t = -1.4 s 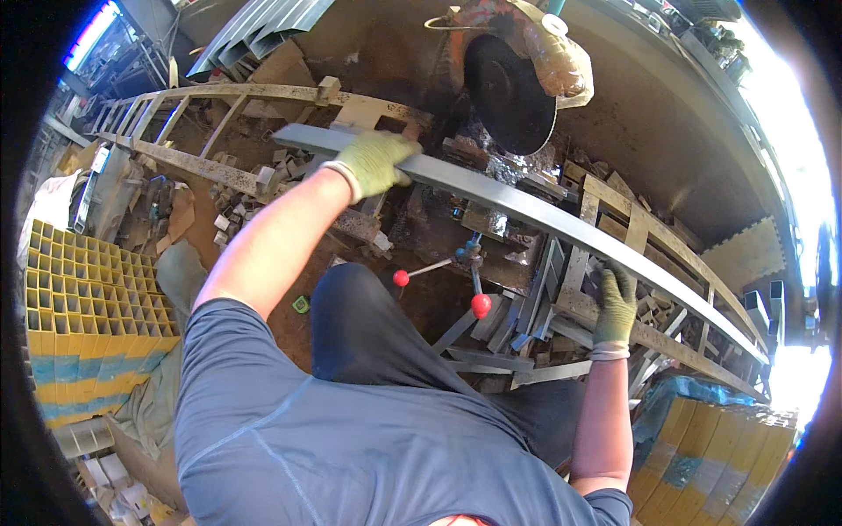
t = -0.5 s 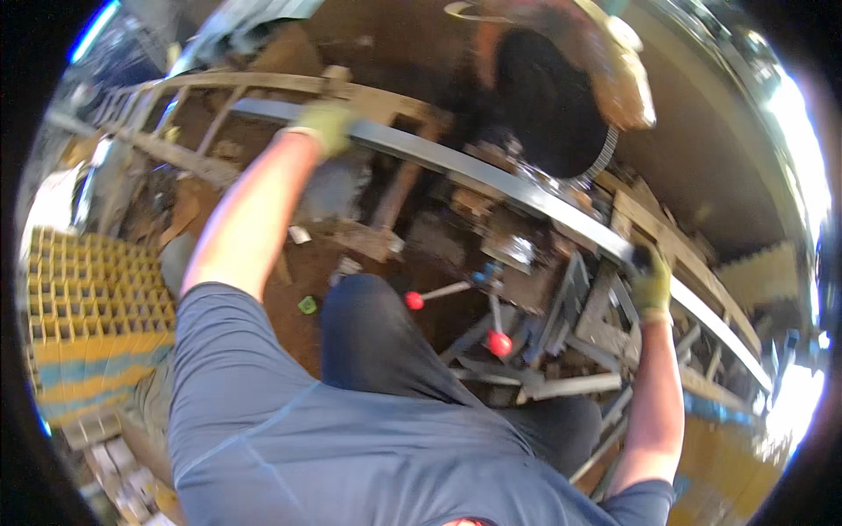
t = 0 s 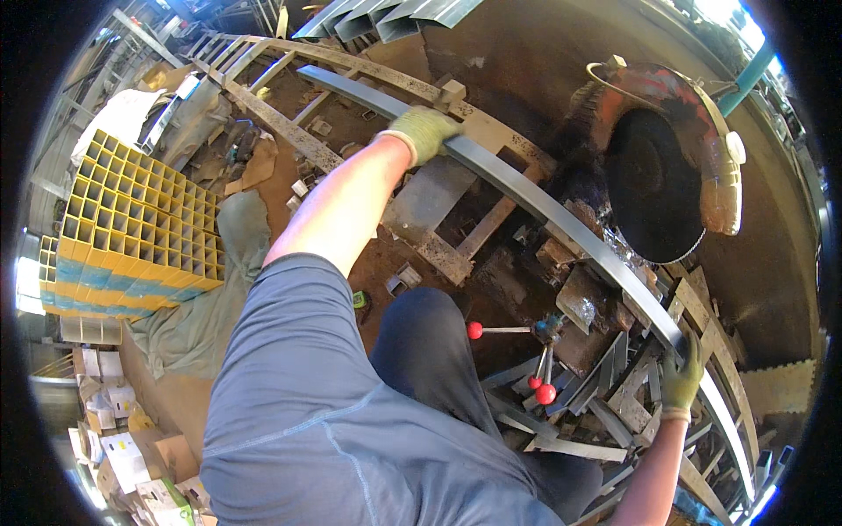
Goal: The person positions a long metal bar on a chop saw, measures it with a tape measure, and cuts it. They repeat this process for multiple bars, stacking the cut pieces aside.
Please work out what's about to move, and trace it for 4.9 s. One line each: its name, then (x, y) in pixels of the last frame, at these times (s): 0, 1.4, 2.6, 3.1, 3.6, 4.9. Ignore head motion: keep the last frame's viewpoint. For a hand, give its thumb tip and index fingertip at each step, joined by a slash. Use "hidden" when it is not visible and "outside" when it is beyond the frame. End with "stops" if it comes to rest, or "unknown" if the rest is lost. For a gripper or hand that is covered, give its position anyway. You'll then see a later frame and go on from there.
long square metal bar: (526, 195) (508, 177) (569, 223) (572, 224) (577, 225) (559, 216)
left hand: (442, 145)/(457, 135) (466, 162)/(489, 151) (520, 200)/(536, 178) (519, 199)/(535, 176) (516, 195)/(532, 173) (536, 181)/(535, 179)
right hand: (674, 351)/(692, 330) (660, 330)/(670, 312) (532, 388)/(540, 360) (535, 372)/(552, 357) (537, 388)/(543, 379) (633, 351)/(640, 333)

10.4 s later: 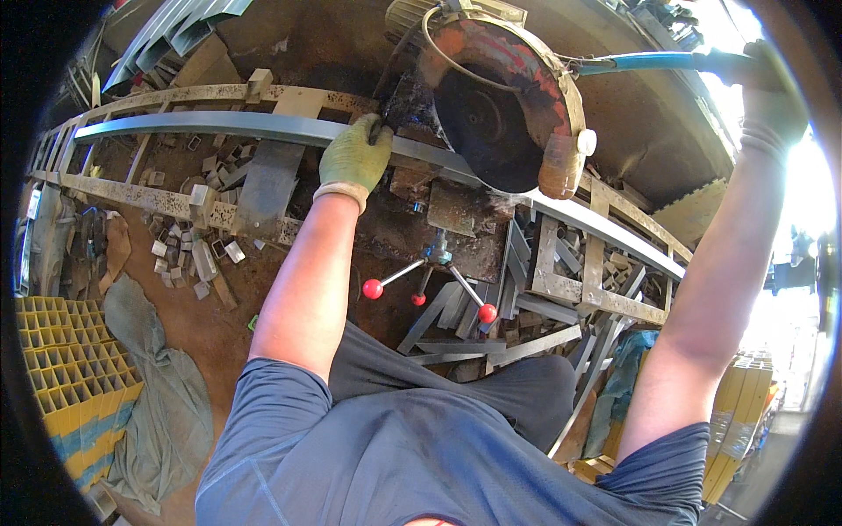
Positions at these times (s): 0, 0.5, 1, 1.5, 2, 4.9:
chop saw head with blue lever: hidden hidden (505, 109) (503, 114) (505, 115) (488, 56)
left hand: (387, 128)/(372, 118) (386, 128)/(371, 118) (384, 128)/(371, 118) (383, 128)/(371, 119) (381, 129)/(369, 119) (402, 136)/(386, 140)

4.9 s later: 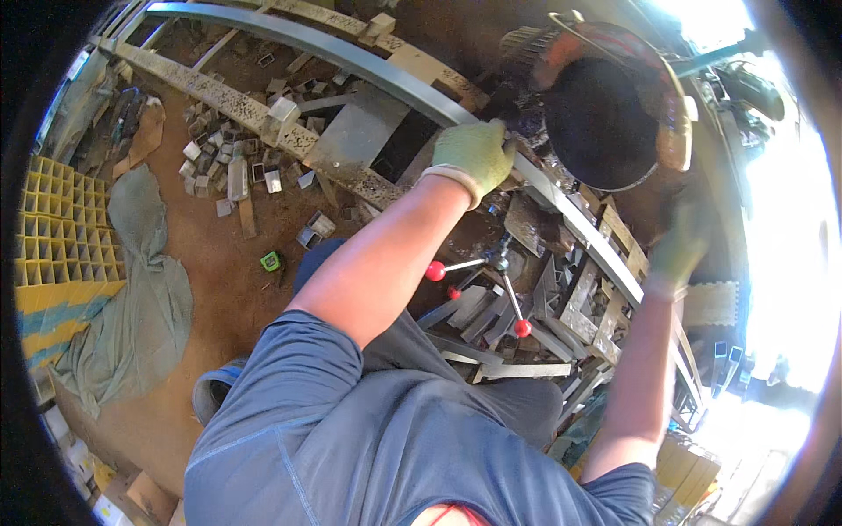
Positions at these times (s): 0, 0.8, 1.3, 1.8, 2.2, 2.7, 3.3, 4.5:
long square metal bar: (441, 108) (441, 108) (441, 108) (441, 108) (408, 95) (406, 140) (408, 152) (439, 172)
vise handle with three red knobs: (495, 263) (479, 262) (473, 252) (491, 271) stops
left hand: (515, 143)/(494, 139) (434, 274)/(429, 267) (460, 302)/(451, 297) (466, 317)/(455, 306) (424, 114)/(435, 83) (484, 214)/(495, 181) (577, 328)/(569, 304) (433, 206)/(454, 173)
right hand: (682, 198)/(679, 180) (488, 299)/(502, 274) (489, 301)/(490, 308) (525, 339)/(517, 330) (487, 341)/(486, 328) (510, 344)/(518, 325) (590, 334)/(606, 316) (607, 342)/(621, 319)

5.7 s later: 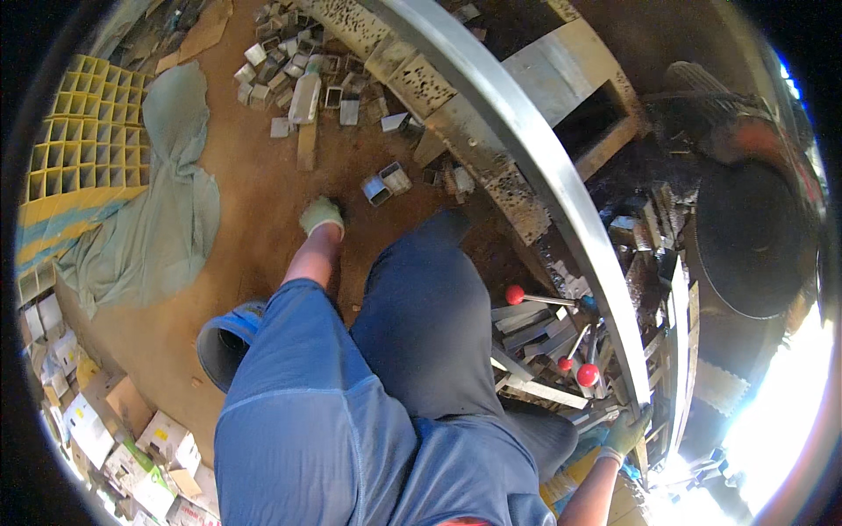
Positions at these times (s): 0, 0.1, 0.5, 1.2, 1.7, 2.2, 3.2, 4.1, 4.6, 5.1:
long square metal bar: (539, 151) (534, 153) (537, 153) (558, 178) stops
green tape measure: (329, 208) (335, 210) (377, 197) (562, 412) (552, 397) (556, 415) (568, 395) (587, 397) (596, 361) (612, 361)
left hand: (333, 204)/(325, 203) (338, 208)/(328, 207) (372, 259)/(384, 199) (567, 440)/(573, 422) (563, 438)/(575, 419) (612, 455)/(629, 444) (579, 426)/(575, 411) (483, 76)/(487, 89) (408, 19)/(417, 29) (414, 19)/(416, 28)
right hand: (627, 414)/(653, 405) (630, 414)/(655, 406) (647, 414)/(673, 404) (550, 449)/(583, 441) (547, 443)/(581, 431) (548, 435)/(562, 407) (563, 397)/(559, 385) (586, 385)/(586, 376) (596, 364)/(595, 359) (609, 355)/(610, 347)

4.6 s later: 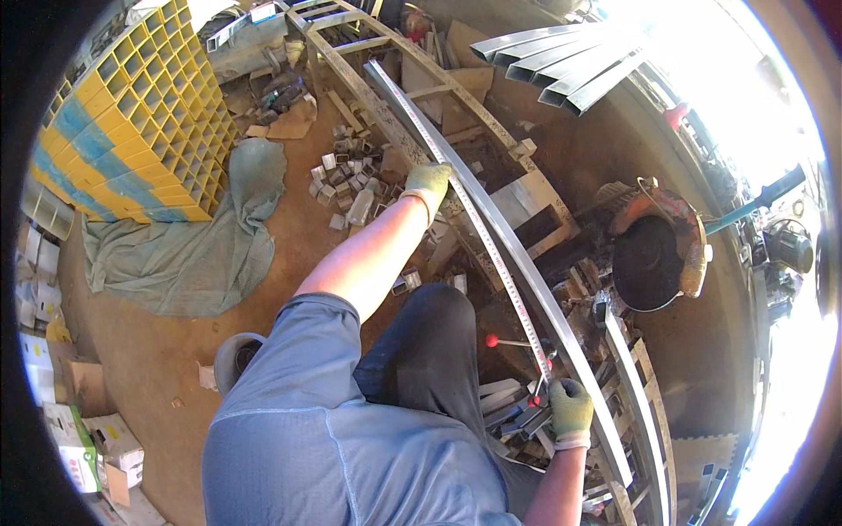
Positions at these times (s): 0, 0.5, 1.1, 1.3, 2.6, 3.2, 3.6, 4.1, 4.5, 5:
green tape measure: (558, 388) (570, 383) (593, 380) (599, 396) (602, 426) (616, 451) (623, 467) (620, 464) stops
left hand: (451, 169)/(454, 176) (455, 170)/(454, 175) (514, 290)/(551, 272) (514, 284)/(543, 274) (548, 325)/(573, 313) (587, 394)/(592, 388) (588, 393)/(592, 387) (585, 387)/(588, 383) stops
right hand: (557, 385)/(557, 388) (567, 379)/(568, 380) (583, 378)/(585, 377) (592, 392)/(592, 392) (600, 420)/(604, 418) (608, 447)/(615, 444) (615, 462)/(618, 460) (616, 459)/(614, 459) stops

